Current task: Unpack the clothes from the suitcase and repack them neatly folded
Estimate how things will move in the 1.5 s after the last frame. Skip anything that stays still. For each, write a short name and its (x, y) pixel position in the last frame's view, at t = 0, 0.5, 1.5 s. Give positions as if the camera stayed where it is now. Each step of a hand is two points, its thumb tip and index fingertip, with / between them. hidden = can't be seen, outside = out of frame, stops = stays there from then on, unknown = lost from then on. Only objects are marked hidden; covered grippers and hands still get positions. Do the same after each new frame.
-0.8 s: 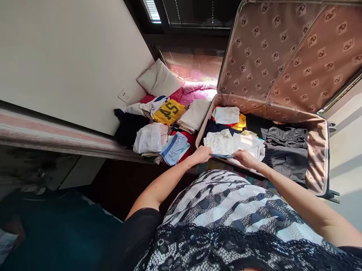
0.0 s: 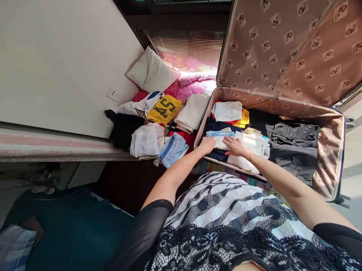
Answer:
cream patterned shorts with blue waistband: (220, 140) (224, 131) (224, 112)
left hand: (212, 149)/(216, 143) (213, 126)/(214, 128) (228, 122)/(225, 110)
right hand: (226, 151)/(222, 141) (236, 131)/(235, 130) (227, 119)/(228, 112)

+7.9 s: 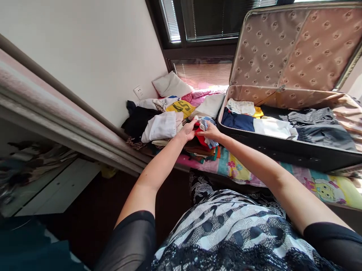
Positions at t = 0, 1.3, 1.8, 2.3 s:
light blue garment: (209, 128) (206, 124) (230, 121) (226, 137)
bright red folded shirt: (200, 132) (199, 129) (209, 111) (238, 123)
left hand: (198, 119)/(201, 119) (204, 130)/(203, 127) (196, 112)/(198, 113) (222, 121)/(223, 119)
right hand: (195, 134)/(199, 123) (197, 138)/(202, 128) (213, 109)/(214, 105) unknown

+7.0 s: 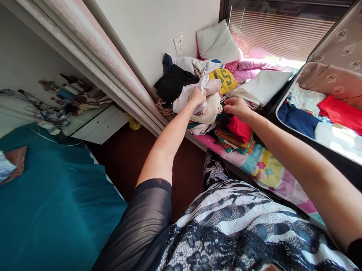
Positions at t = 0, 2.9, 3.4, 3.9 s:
red and black ribbed sweater: (238, 127) (241, 112) (238, 108) (259, 86)
right hand: (222, 108)/(223, 104) (227, 121)/(226, 114) unknown

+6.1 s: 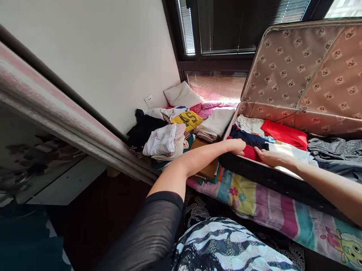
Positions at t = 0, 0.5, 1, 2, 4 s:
off-white folded cloth: (217, 122) (219, 119) (220, 115) (219, 118) (217, 121)
right hand: (256, 159)/(251, 152) (240, 149)/(237, 147) (242, 150)/(239, 150) (241, 151)/(239, 150) (238, 152)/(235, 153)

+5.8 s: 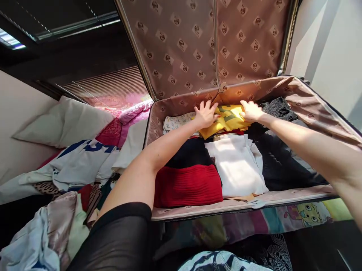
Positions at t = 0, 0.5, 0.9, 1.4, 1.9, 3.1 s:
white shirt with blue print: (84, 162) (84, 162) (84, 162) (89, 161) (101, 155) (93, 160)
left hand: (218, 117)/(217, 105) (210, 136)/(221, 129) (131, 148)/(143, 144) (76, 174)/(60, 164) (91, 158)/(86, 154) (91, 153)/(89, 153)

